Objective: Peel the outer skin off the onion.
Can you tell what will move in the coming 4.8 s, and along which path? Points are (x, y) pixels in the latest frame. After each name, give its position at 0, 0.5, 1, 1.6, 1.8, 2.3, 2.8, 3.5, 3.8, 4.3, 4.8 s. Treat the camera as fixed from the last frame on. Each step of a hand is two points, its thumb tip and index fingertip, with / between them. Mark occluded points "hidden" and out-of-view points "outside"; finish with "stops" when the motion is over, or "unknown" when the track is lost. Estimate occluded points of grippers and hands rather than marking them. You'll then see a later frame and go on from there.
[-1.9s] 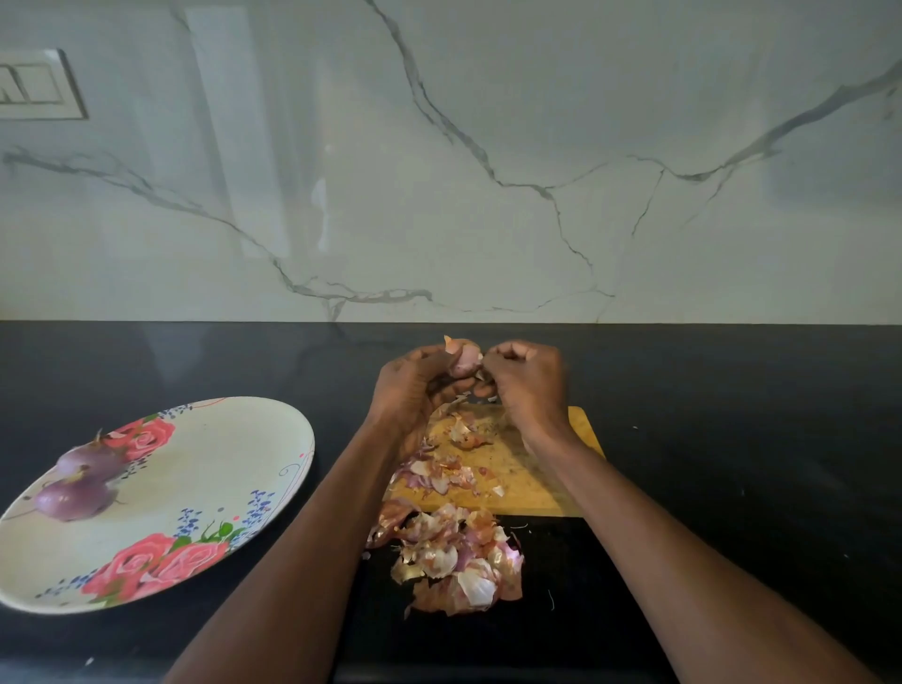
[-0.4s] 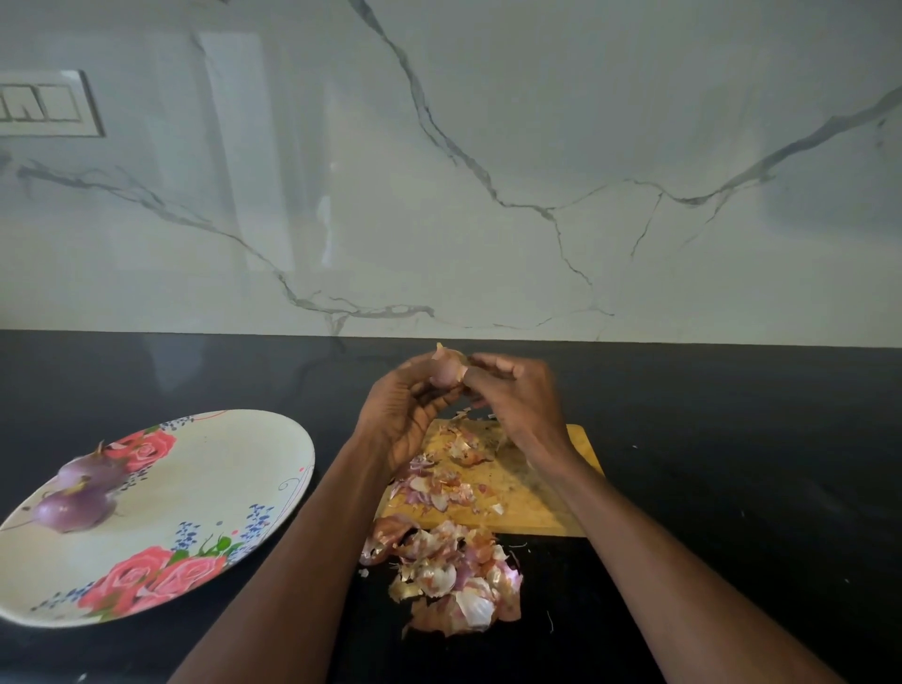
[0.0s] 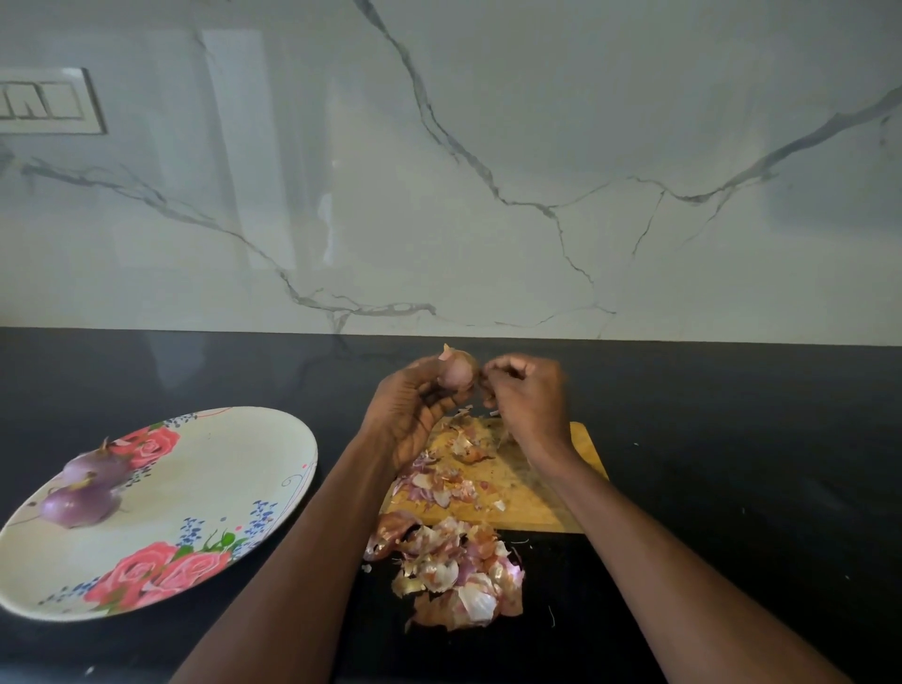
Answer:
left hand: (451, 362)/(456, 362) (453, 365)/(459, 357) (449, 375)/(456, 363) (461, 371)/(460, 355) (460, 370)/(455, 355) (449, 370)/(459, 358) (456, 374)/(460, 370) (440, 366)/(449, 368) (451, 364)/(459, 365) (453, 381)/(458, 377) (430, 369)/(442, 374)
right hand: (488, 371)/(474, 379) (463, 380)/(466, 329) (456, 391)/(467, 342) (458, 373)/(461, 348) (460, 374)/(461, 348) (465, 381)/(464, 355) stops

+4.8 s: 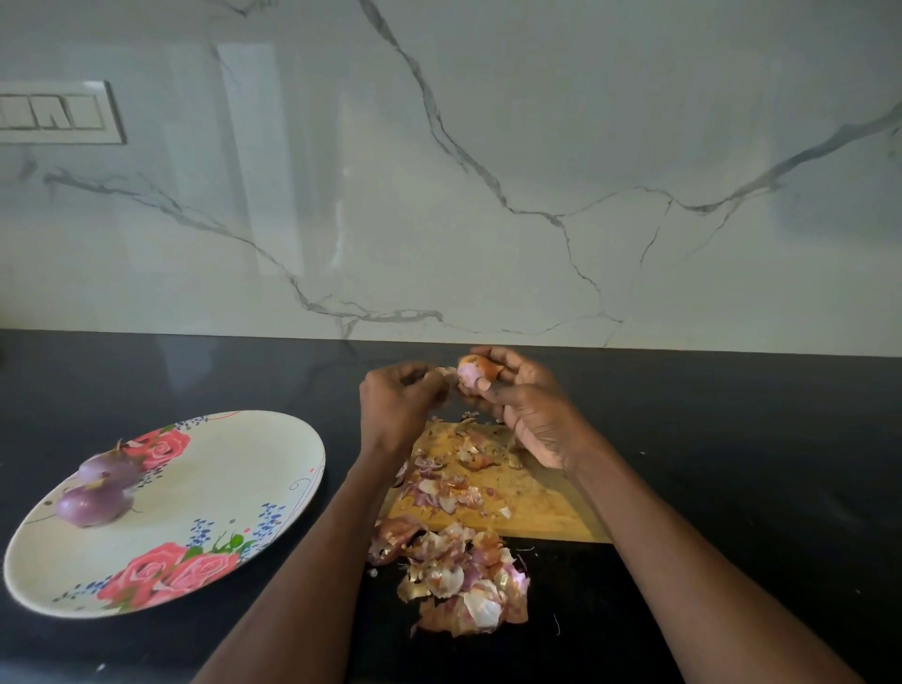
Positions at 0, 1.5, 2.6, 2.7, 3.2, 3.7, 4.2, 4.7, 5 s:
left hand: (437, 376)/(448, 382) (460, 370)/(462, 362) (444, 370)/(429, 342) (436, 370)/(432, 348) (453, 381)/(461, 362) (459, 382)/(465, 358) (463, 377)/(467, 357) (444, 380)/(457, 365) (458, 373)/(461, 359)
right hand: (470, 394)/(466, 358) (464, 386)/(473, 357) (483, 368)/(480, 351) (485, 368)/(478, 352) (480, 368)/(473, 357) (480, 368)/(476, 360) (487, 360)/(479, 364) (483, 364)/(471, 367) (483, 368)/(471, 356)

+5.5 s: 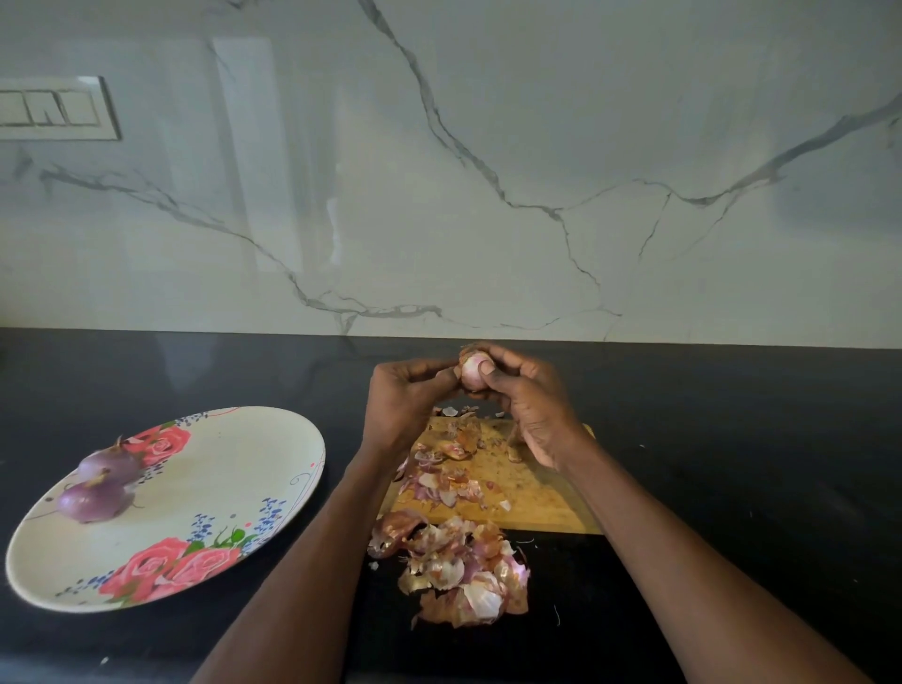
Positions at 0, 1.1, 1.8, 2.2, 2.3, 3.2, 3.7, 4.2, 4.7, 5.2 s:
left hand: (452, 373)/(459, 361) (447, 366)/(451, 358) (431, 358)/(431, 340) (458, 363)/(464, 349) (458, 362)/(466, 351) (449, 369)/(460, 369) (455, 376)/(461, 364) (449, 380)/(458, 374) (459, 374)/(465, 364) (454, 376)/(462, 364)
right hand: (477, 367)/(467, 352) (462, 379)/(469, 354) (464, 381)/(470, 353) (466, 373)/(471, 345) (464, 378)/(471, 343) (449, 395)/(466, 361) (460, 396)/(468, 372) (458, 398)/(466, 376) (466, 390)/(473, 368) (465, 394)/(471, 374)

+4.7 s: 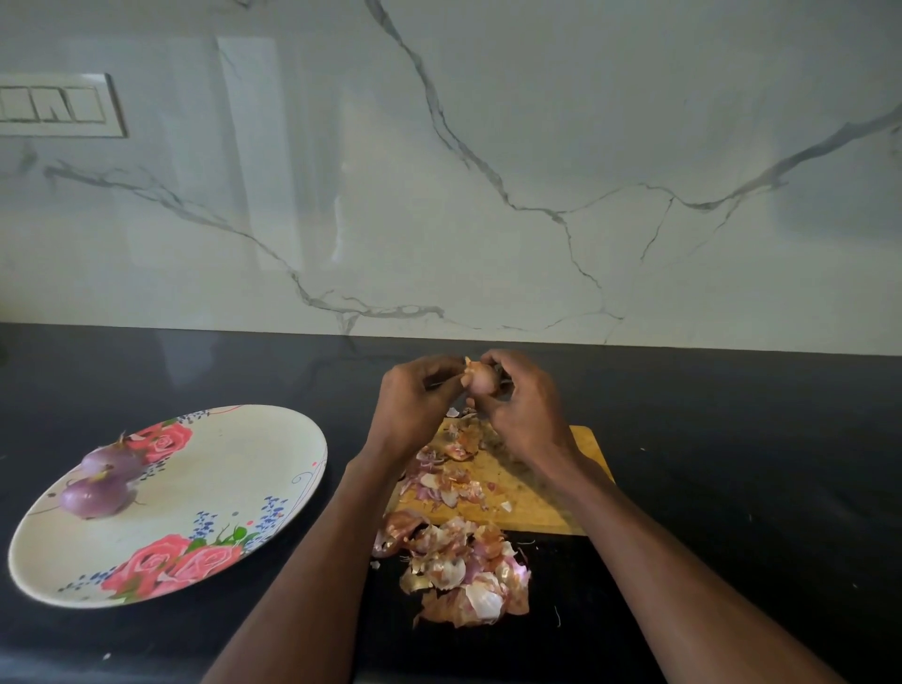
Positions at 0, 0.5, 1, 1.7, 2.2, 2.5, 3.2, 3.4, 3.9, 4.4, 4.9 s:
left hand: (462, 375)/(468, 365) (457, 377)/(465, 365) (431, 367)/(443, 368) (460, 373)/(468, 361) (460, 377)/(466, 361) (451, 379)/(462, 365) (442, 380)/(457, 370) (457, 379)/(464, 374) (455, 376)/(461, 367) (443, 376)/(457, 365) (448, 373)/(459, 364)
right hand: (468, 391)/(476, 369) (468, 395)/(474, 375) (465, 384)/(486, 357) (458, 393)/(467, 354) (465, 392)/(472, 354) (470, 390)/(472, 354) (468, 392)/(468, 359) (469, 391)/(469, 359) (466, 384)/(467, 352) (465, 385)/(467, 352) (471, 388)/(473, 347)

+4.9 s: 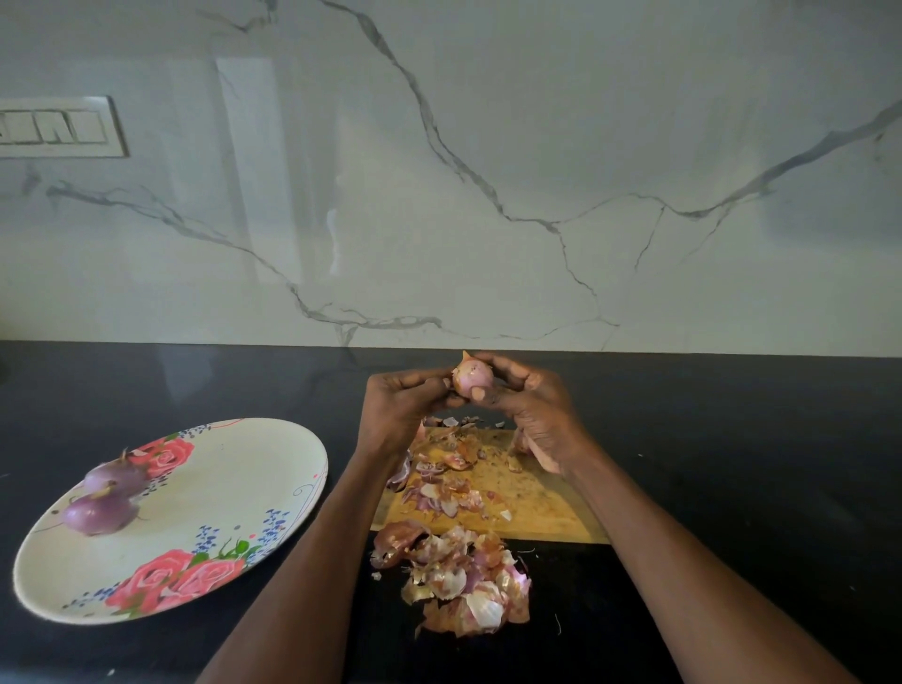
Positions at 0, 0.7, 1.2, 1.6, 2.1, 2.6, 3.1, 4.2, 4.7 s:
left hand: (446, 383)/(457, 374) (448, 385)/(459, 377) (453, 389)/(462, 386) (452, 393)/(463, 399) (448, 388)/(456, 395) (442, 374)/(453, 383) (438, 379)/(450, 397) (452, 381)/(461, 367) (456, 377)/(464, 373)
right hand: (469, 397)/(470, 357) (470, 401)/(471, 362) (467, 396)/(475, 361) (463, 403)/(469, 376) (468, 403)/(473, 365) (478, 400)/(473, 362) (471, 395)/(480, 360) (475, 385)/(475, 351) (472, 385)/(477, 350)

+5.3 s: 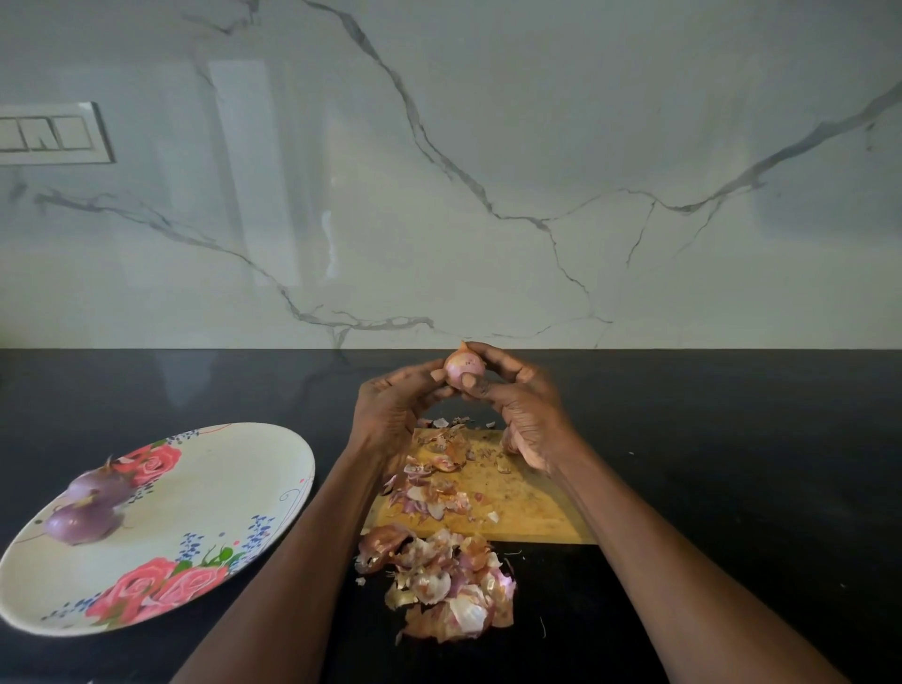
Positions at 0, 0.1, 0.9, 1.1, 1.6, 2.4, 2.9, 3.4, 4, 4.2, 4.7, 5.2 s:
left hand: (439, 379)/(447, 370) (434, 388)/(445, 372) (433, 388)/(446, 370) (447, 377)/(453, 363) (447, 380)/(454, 375) (444, 388)/(453, 393) (452, 383)/(448, 397) (425, 384)/(435, 388) (439, 380)/(447, 360) (448, 382)/(449, 365) (439, 377)/(446, 366) (435, 388)/(444, 378)
right hand: (458, 382)/(461, 347) (456, 382)/(459, 350) (458, 387)/(460, 352) (460, 380)/(468, 347) (463, 382)/(476, 342) (456, 388)/(470, 350) (458, 391)/(465, 359) (476, 377)/(472, 360) (466, 382)/(468, 361) (465, 387)/(465, 356) (456, 399)/(458, 353) (458, 405)/(452, 361)

